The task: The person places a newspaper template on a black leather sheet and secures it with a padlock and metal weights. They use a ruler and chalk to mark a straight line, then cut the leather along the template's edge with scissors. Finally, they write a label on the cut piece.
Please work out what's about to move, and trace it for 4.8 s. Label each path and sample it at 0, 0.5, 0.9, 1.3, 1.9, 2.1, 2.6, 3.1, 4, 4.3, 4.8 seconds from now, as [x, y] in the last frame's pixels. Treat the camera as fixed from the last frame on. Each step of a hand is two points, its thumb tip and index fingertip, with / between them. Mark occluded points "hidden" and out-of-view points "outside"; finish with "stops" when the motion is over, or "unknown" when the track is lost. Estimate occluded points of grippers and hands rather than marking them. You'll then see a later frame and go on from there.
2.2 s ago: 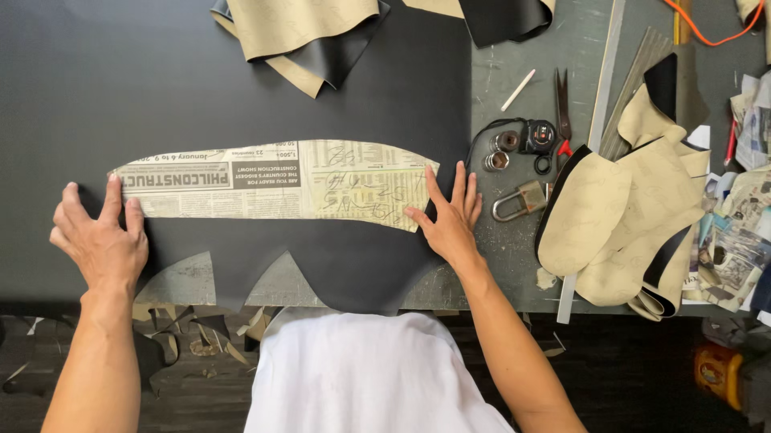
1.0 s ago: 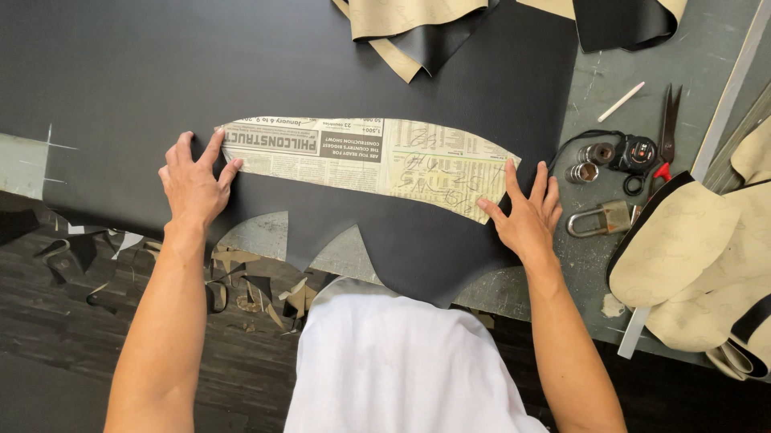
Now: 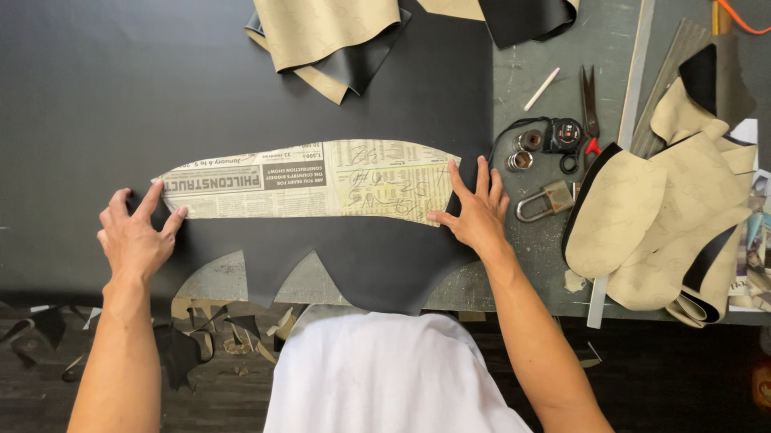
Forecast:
large metal padlock: [547, 201] [547, 201] [547, 201] [547, 201] [547, 201] [547, 201] [547, 201] [547, 201] [542, 202] [539, 203] [527, 213]
left hand: [190, 205]/[164, 175] [191, 204]/[164, 173] [191, 202]/[163, 172] [190, 200]/[163, 169] [193, 198]/[167, 167] [191, 202]/[164, 170] [396, 219]/[397, 184] [432, 219]/[433, 182] [430, 227]/[432, 184] [431, 226]/[433, 182] [436, 226]/[430, 172]

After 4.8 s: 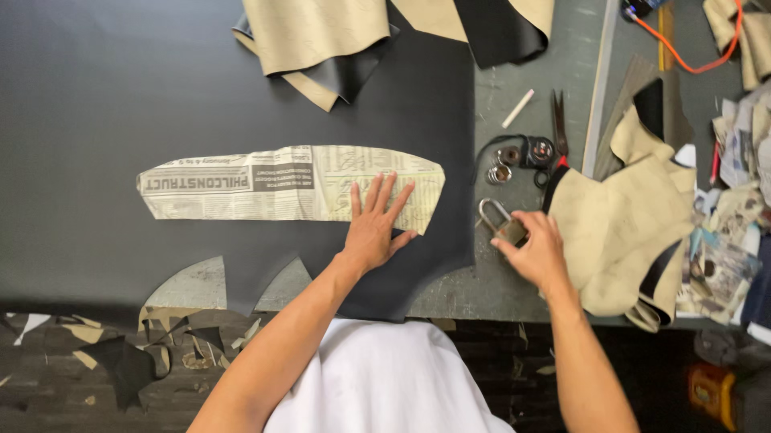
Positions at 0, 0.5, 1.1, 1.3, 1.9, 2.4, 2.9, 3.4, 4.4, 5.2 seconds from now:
large metal padlock: [504, 224] [401, 187] stops
dark metal socket weight: [508, 156] [508, 156] [505, 158] [505, 165] [505, 188] [372, 207] [160, 178] stops
shiny metal socket weight: [499, 174] [499, 174] [502, 174] [499, 177] [487, 186] [385, 217] [344, 194] [303, 171] [297, 168] [297, 168]
white chalk stick: [518, 108] [518, 108] [518, 108] [518, 108] [518, 108] [518, 108] [518, 108] [518, 108] [562, 115] [549, 334]
long metal ruler: [599, 94] [599, 94] [599, 94] [599, 94] [599, 94] [599, 94] [599, 94] [599, 94] [599, 94] [582, 87]
left hand: [416, 235]/[412, 182] [414, 237]/[380, 165] [245, 186]/[224, 153] [196, 186]/[179, 157] [201, 189]/[183, 162] [166, 185]/[165, 163] [158, 181]/[154, 158] [149, 188]/[144, 167] [262, 269]/[254, 245] [417, 251]/[433, 231]
right hand: [494, 242]/[513, 213] [407, 208]/[409, 171] [489, 156]/[528, 135] [501, 144]/[524, 127] [497, 190]/[513, 172] [373, 219]/[381, 192] [179, 194]/[156, 157] [287, 180]/[298, 145] [539, 136]/[549, 115] [534, 326]/[527, 328]

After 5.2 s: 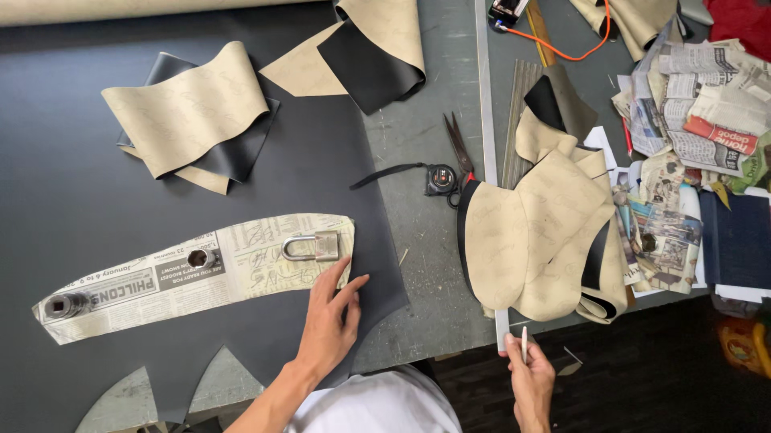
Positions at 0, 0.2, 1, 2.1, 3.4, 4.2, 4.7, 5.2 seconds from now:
white chalk stick: [524, 345] [510, 331] hidden [461, 383] [411, 304] [409, 302] [383, 210] [352, 207]
long metal ruler: [485, 96] [480, 94] [482, 93] [199, 201] [81, 358] [69, 360] [95, 361] [95, 361]
oval beige leather piece: [496, 245] [496, 245] [460, 242] [517, 221] stops
left hand: [355, 302]/[364, 278] [333, 312]/[341, 289] [467, 272]/[458, 259] [139, 224]/[165, 196] [115, 356]/[81, 339] [110, 359]/[76, 345] [54, 273]/[25, 264] [91, 270]/[74, 272]
right hand: [510, 339]/[505, 342] [501, 333]/[494, 329] [484, 325]/[490, 306] [441, 371]/[441, 347] [413, 305]/[404, 290] [408, 305]/[405, 289] [378, 204]/[375, 201] [335, 220]/[349, 212]

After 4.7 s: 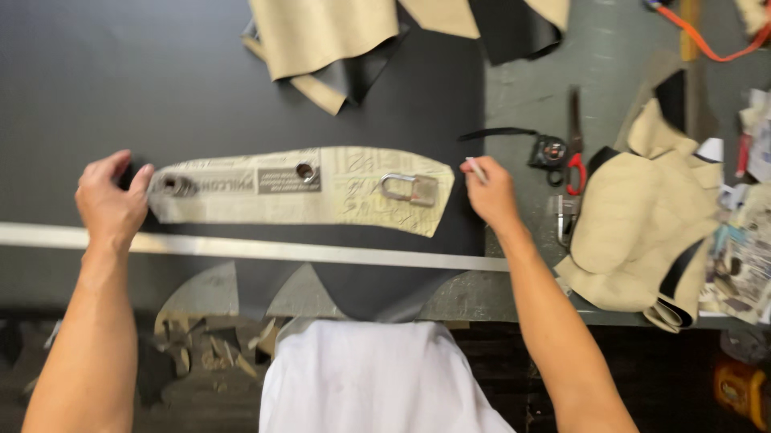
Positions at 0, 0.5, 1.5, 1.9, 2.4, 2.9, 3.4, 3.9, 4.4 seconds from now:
white chalk stick: [477, 170] [449, 160] [457, 161] [456, 160] [458, 161] [458, 159] [467, 160] [483, 163] [484, 161]
left hand: [155, 152]/[130, 136] [186, 158]/[167, 157] [235, 178]/[213, 163] [233, 178]/[213, 154] [228, 171]/[218, 160] [228, 166]/[218, 156] [174, 167]/[184, 159] [167, 170]/[173, 162] [169, 168]/[168, 162]
right hand: [467, 163]/[464, 159] [422, 169]/[435, 165] [428, 174]/[445, 169] [428, 172]/[440, 166] [433, 171]/[444, 167] [434, 168]/[444, 163] [442, 169]/[456, 165] [458, 171]/[470, 172] [460, 169]/[470, 171]

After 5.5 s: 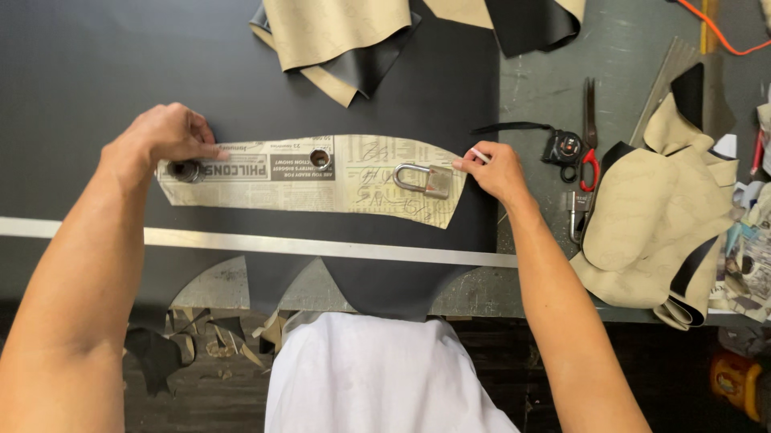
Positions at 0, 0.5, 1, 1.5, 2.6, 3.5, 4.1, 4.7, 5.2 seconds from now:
white chalk stick: [481, 155] [477, 155] [480, 154] [482, 153] [498, 152] [463, 250] stops
left hand: [234, 160]/[215, 148] [241, 161]/[225, 146] [234, 157]/[216, 144] [193, 153]/[189, 144] [163, 147]/[154, 135] [186, 249]/[171, 233] [187, 246]/[172, 227] stops
right hand: [454, 163]/[465, 162] [449, 161]/[464, 162] [450, 160]/[465, 161] [454, 160]/[467, 160] [475, 153]/[482, 151] [441, 270]/[448, 219] [440, 270]/[447, 224] stops

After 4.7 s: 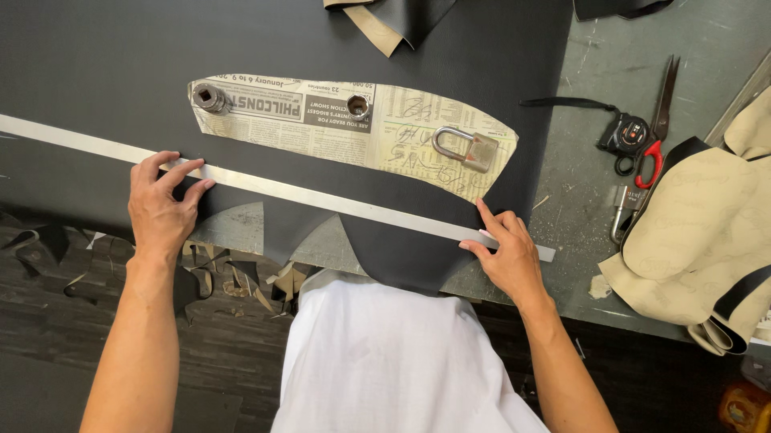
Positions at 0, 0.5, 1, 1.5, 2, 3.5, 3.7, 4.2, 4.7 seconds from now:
white chalk stick: [487, 233] [489, 234] [479, 234] [510, 209] [544, 182] [520, 121] [526, 121] [513, 234] [501, 244]
left hand: [213, 184]/[199, 163] [214, 185]/[201, 163] [204, 187]/[196, 170] [206, 187]/[196, 171] [193, 158]/[186, 155] [227, 75]/[211, 67] [212, 64]/[201, 59] [202, 167]/[191, 159] [207, 186]/[195, 170]

